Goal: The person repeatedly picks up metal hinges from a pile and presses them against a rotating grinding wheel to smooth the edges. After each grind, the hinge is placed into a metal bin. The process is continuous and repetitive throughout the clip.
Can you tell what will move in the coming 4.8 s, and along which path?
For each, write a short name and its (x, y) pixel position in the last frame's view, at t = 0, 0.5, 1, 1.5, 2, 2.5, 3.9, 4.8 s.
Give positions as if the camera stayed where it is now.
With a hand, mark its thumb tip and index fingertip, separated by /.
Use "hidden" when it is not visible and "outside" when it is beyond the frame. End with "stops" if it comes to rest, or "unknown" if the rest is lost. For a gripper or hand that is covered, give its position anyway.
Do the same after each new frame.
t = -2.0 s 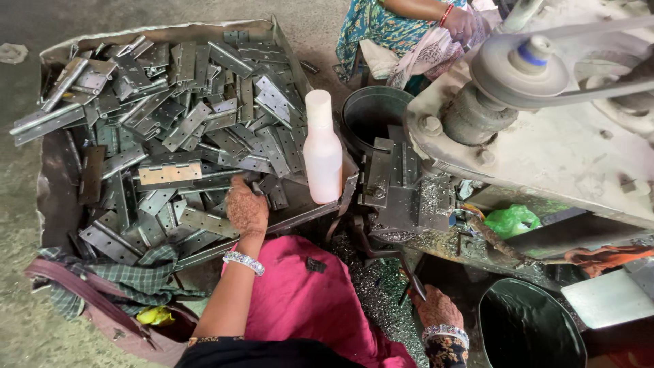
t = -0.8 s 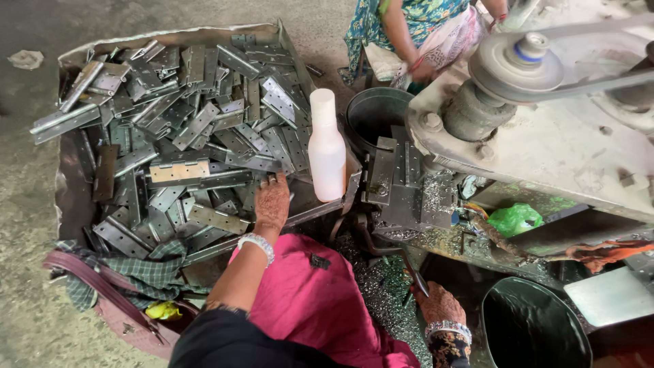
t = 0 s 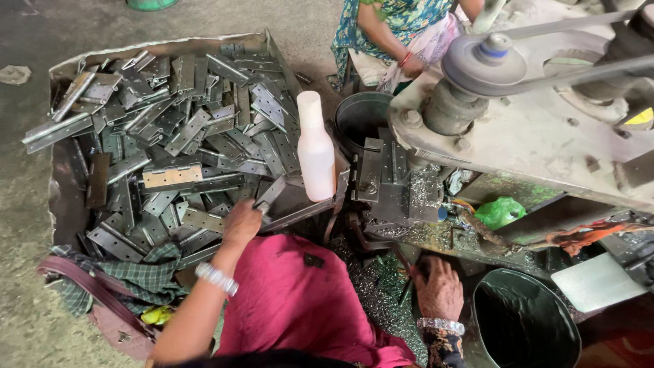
steel hinge: (270, 194) (350, 226) (380, 238) (392, 175) (395, 175) (395, 179) (398, 181) (397, 173)
bent metal lever handle: (405, 265) (432, 285) (420, 274) (409, 264) (411, 265) (411, 268) (441, 240) (411, 267)
left hand: (262, 211)/(259, 211) (357, 245)/(359, 233) (377, 239)/(377, 240) (398, 206)/(387, 177) (400, 215)/(391, 196) (402, 208)/(392, 192) (368, 262)/(382, 259) (398, 200)/(395, 183)
right hand: (410, 268)/(427, 257) (353, 265)/(365, 228) (395, 251)/(386, 237) (411, 275)/(427, 263) (408, 281)/(421, 281) (407, 287)/(420, 291) (374, 250)/(374, 241) (413, 284)/(426, 283)

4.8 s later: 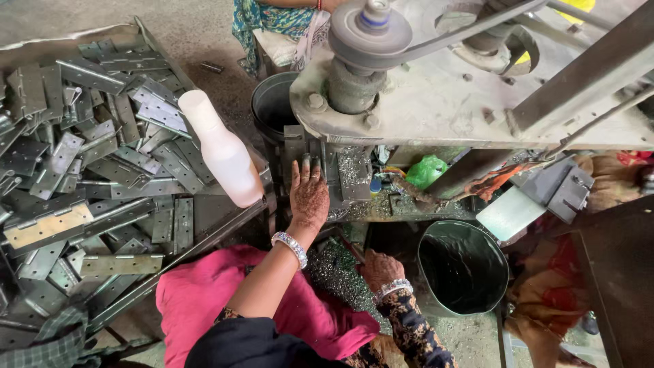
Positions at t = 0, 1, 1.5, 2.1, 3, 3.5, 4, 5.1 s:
steel hinge: (318, 162) (312, 148) (327, 189) (320, 193) (322, 171) (322, 161) (317, 152) hidden
steel hinge: (183, 225) (183, 225) (183, 225) (183, 225) (183, 225) (183, 225) (183, 225) (182, 211)
left hand: (325, 188)/(320, 172) (318, 167)/(315, 153) (324, 218)/(319, 203) (330, 210)/(314, 197) (324, 198)/(317, 187) (323, 197)/(318, 186) (318, 180)/(315, 173) (205, 220)/(173, 211)
right hand: (359, 265)/(371, 260) (350, 274)/(362, 277) (348, 260)/(364, 256) (348, 262)/(362, 258) (352, 267)/(364, 269) (348, 266)/(361, 268) (350, 271)/(363, 273) (359, 261)/(373, 258)

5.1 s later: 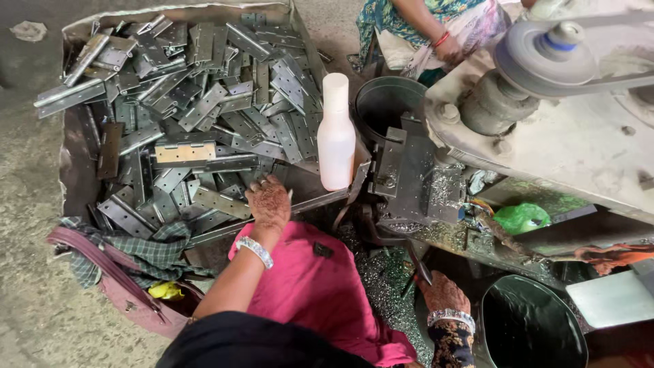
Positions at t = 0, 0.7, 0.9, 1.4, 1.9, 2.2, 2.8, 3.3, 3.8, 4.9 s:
steel hinge: (279, 176) (308, 199) (394, 205) (407, 180) (407, 178) (406, 177) (408, 167) (407, 152) (414, 213) (411, 179)
bent metal lever handle: (419, 266) (415, 263) (411, 262) (409, 265) (407, 275) (407, 267) (401, 277) (405, 270) (410, 264) (406, 271)
left hand: (290, 190)/(267, 173) (291, 191)/(297, 183) (377, 193)/(385, 175) (401, 212)/(398, 202) (401, 208)/(396, 200) (398, 209)/(394, 197) (401, 196)/(399, 188) (398, 173)/(397, 164) (409, 222)/(411, 213) (408, 208)/(402, 184)
right hand: (417, 277)/(432, 280) (412, 273)/(427, 277) (408, 271)/(423, 275) (408, 281)/(417, 290) (406, 278)/(419, 281) (404, 280)/(417, 285) (400, 288)/(408, 291) (395, 290)/(407, 293) (405, 274)/(419, 271) (408, 286)/(419, 294)

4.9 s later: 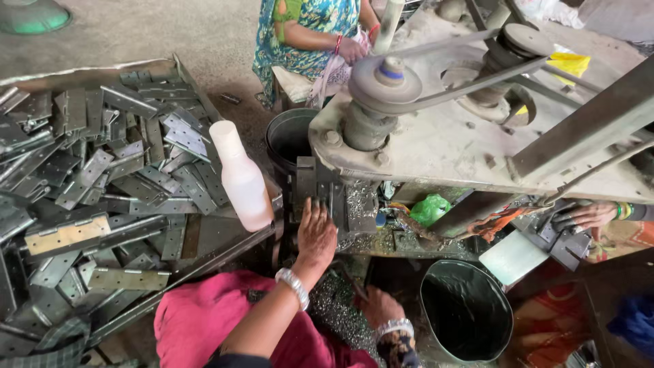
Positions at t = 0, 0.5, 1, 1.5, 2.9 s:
steel hinge: (329, 199) (326, 188) (325, 175) hidden hidden
left hand: (336, 225)/(326, 204) (333, 211)/(327, 197) (328, 195)/(324, 191) (242, 242)/(234, 231) (337, 247)/(326, 234)

